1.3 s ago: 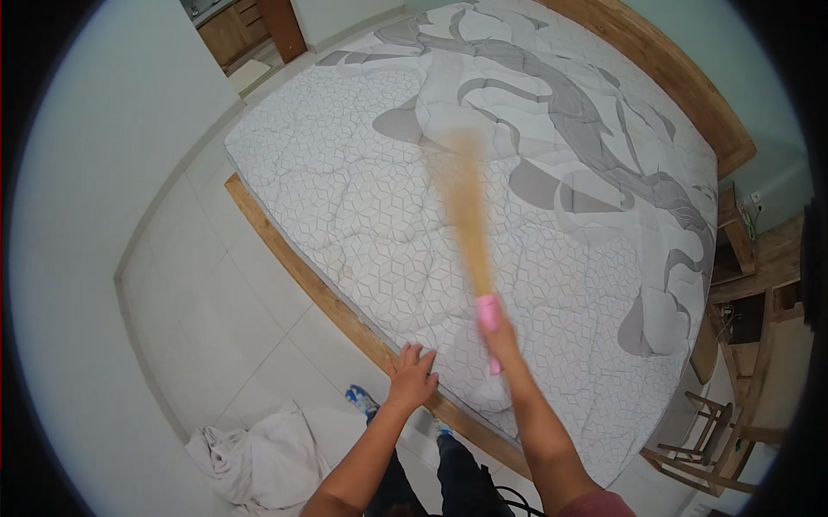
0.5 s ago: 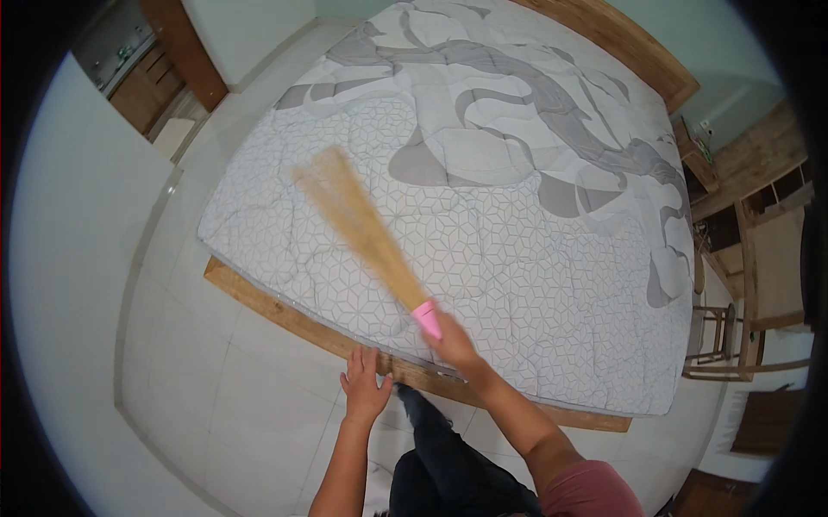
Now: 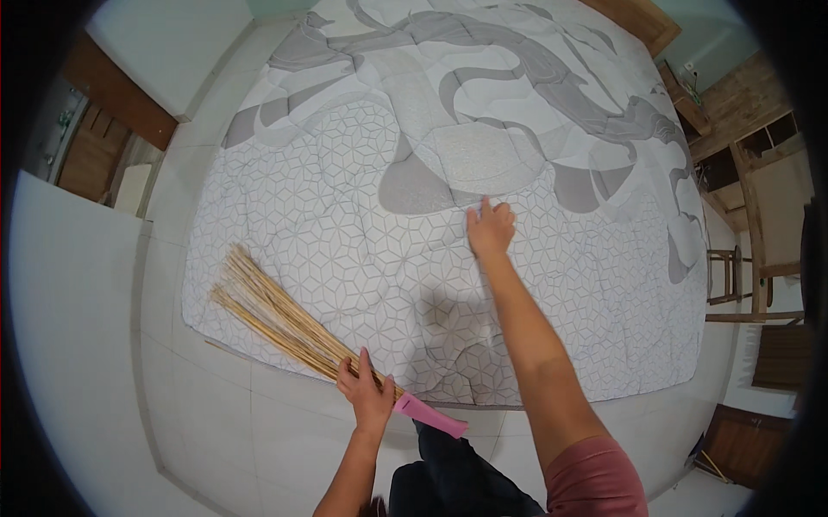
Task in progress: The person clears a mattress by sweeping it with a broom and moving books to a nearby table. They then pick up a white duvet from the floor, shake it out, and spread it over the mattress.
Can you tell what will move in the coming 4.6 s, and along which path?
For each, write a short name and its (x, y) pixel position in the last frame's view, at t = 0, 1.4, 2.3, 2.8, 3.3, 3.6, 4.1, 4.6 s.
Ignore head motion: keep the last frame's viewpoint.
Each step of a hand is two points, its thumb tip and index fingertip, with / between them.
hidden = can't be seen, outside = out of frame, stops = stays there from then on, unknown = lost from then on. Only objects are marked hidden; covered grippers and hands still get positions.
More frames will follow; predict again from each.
straw broom with pink handle: (330, 354) (505, 261) (388, 211) (220, 172) (265, 204) (224, 155) (291, 122) (312, 106)
left hand: (390, 381)/(363, 352) (314, 380)/(310, 347) (222, 300)/(214, 269) (201, 312)/(216, 289) (186, 293)/(205, 281) (186, 259)/(202, 257) (218, 162)/(237, 142) (221, 88)/(241, 69)
right hand: (475, 214)/(486, 197) (466, 318)/(497, 310) (343, 265)/(381, 262) (204, 263)/(218, 241) (220, 257)/(247, 259) (195, 234)/(215, 216) (239, 156)/(263, 165) (267, 119)/(280, 133)

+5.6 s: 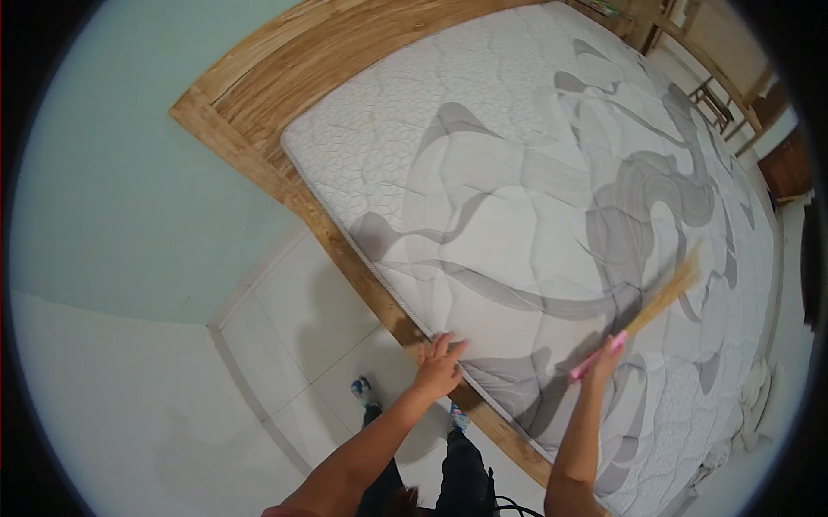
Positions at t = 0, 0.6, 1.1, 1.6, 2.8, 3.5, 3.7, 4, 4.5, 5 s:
straw broom with pink handle: (646, 314) (362, 219) (320, 244) (287, 280) outside outside outside outside outside (638, 495)
left hand: (460, 370)/(466, 341) (346, 319)/(348, 292) (293, 309)/(300, 296) (298, 331)/(305, 329) (456, 509)/(482, 504) (570, 516)/(593, 512) (599, 509)/(619, 504) outside/(621, 509) outside/(645, 504) (638, 501)/(650, 484)
right hand: (612, 337)/(623, 335) (360, 286)/(380, 261) (332, 292)/(347, 273) (309, 330)/(321, 309) outside outside outside outside outside outside/(611, 516)

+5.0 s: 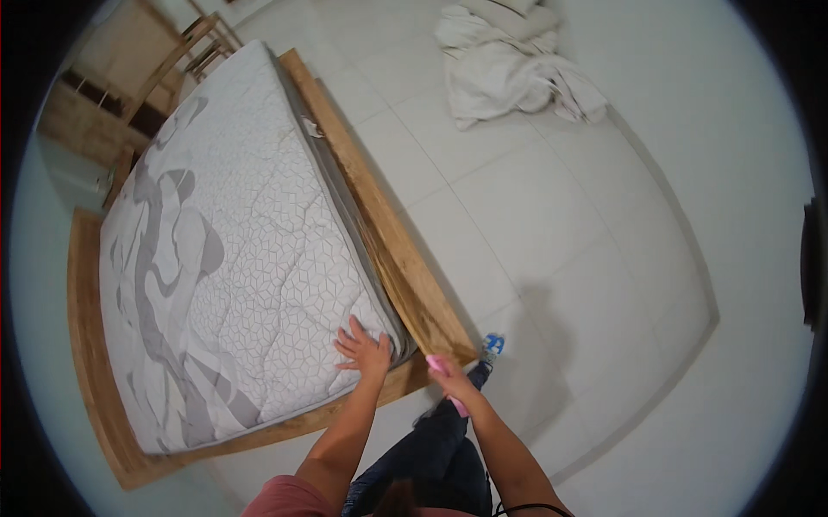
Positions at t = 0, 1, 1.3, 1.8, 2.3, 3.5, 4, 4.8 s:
straw broom with pink handle: (409, 314) (476, 150) (356, 153) (337, 107) (371, 79) (334, 15) (328, 13) (253, 60)
left hand: (386, 336)/(353, 320) (387, 326)/(348, 331) (389, 230)/(348, 225) (335, 160)/(303, 161) (304, 120)/(280, 120) (282, 54)/(264, 57) (262, 47)/(246, 53) (265, 52)/(251, 65)
right hand: (431, 371)/(437, 359) (462, 182)/(472, 183) (391, 172)/(392, 170) (377, 126)/(378, 113) (372, 99)/(380, 100) (333, 27)/(340, 28) (322, 23)/(331, 24) (271, 40)/(273, 45)

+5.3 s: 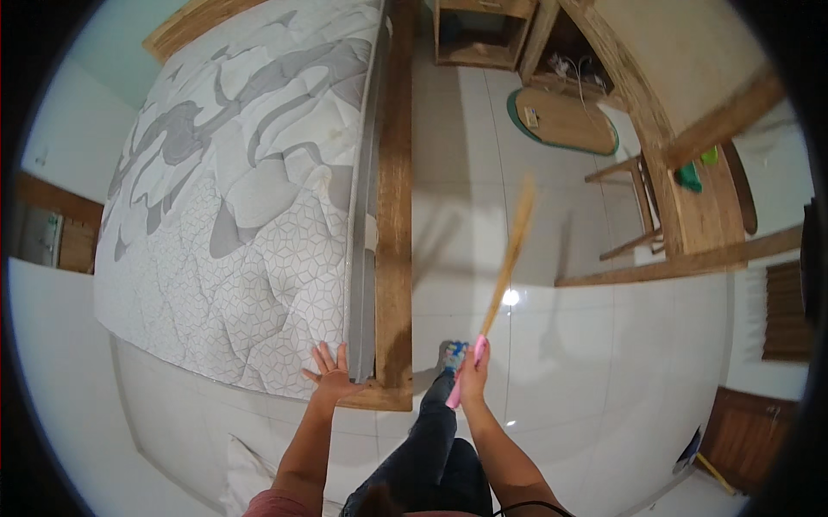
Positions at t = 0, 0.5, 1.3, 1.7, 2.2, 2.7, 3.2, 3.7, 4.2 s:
straw broom with pink handle: (498, 295) (459, 208) (493, 79) (405, 29) outside outside outside outside outside
left hand: (362, 386)/(336, 344) (364, 219)/(339, 192) (373, 137)/(339, 132) (382, 91)/(352, 81) (379, 47)/(359, 39) (376, 44)/(353, 51) (374, 48)/(350, 52) (408, 19)/(394, 24) outside
right hand: (469, 350)/(484, 340) (456, 278)/(473, 265) (469, 125)/(483, 132) (414, 74)/(415, 81) (401, 38)/(407, 44) (405, 10)/(413, 16) (408, 25)/(414, 29) outside outside

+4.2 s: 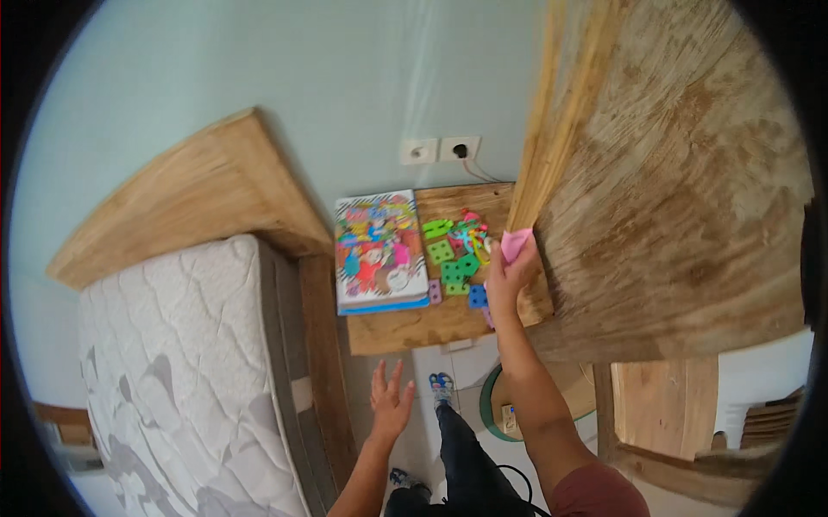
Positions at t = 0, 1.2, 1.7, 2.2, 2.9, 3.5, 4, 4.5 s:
straw broom with pink handle: (540, 181) (537, 134) (537, 134) hidden hidden hidden hidden hidden
left hand: (413, 387)/(399, 364) (414, 366)/(384, 339) (301, 510)/(268, 506) outside unknown
right hand: (496, 245)/(526, 232) (415, 297)/(428, 266) (291, 494)/(268, 469) outside unknown

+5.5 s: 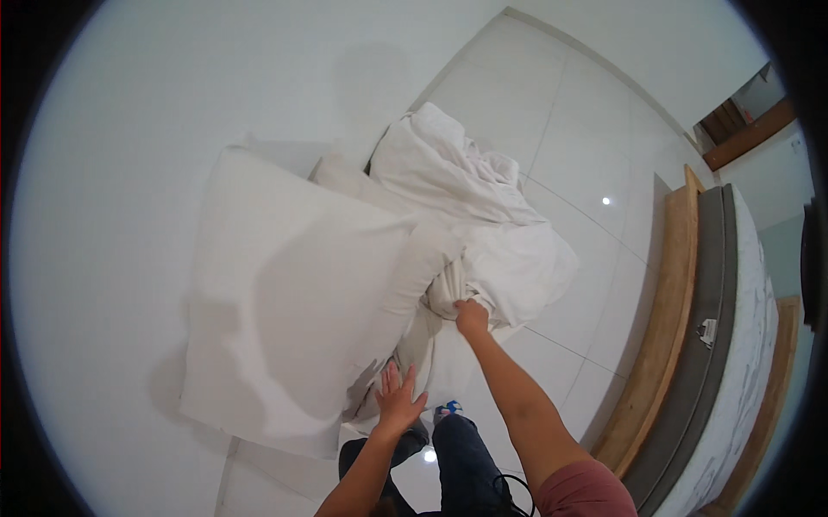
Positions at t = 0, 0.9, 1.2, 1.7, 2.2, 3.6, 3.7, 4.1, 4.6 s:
white duvet: (481, 222) (481, 222) (458, 186) (516, 144) (709, 115) (743, 472) (718, 436) hidden hidden
left hand: (426, 396)/(413, 366) (522, 246)/(505, 225) (529, 237)/(509, 216) (538, 179)/(496, 159) (578, 177)/(534, 150) (519, 396)/(562, 361) (378, 338)/(398, 303) (433, 474)/(507, 359) unknown
right hand: (458, 315)/(454, 301) (501, 188)/(510, 167) (499, 204)/(504, 206) (554, 153)/(562, 160) unknown

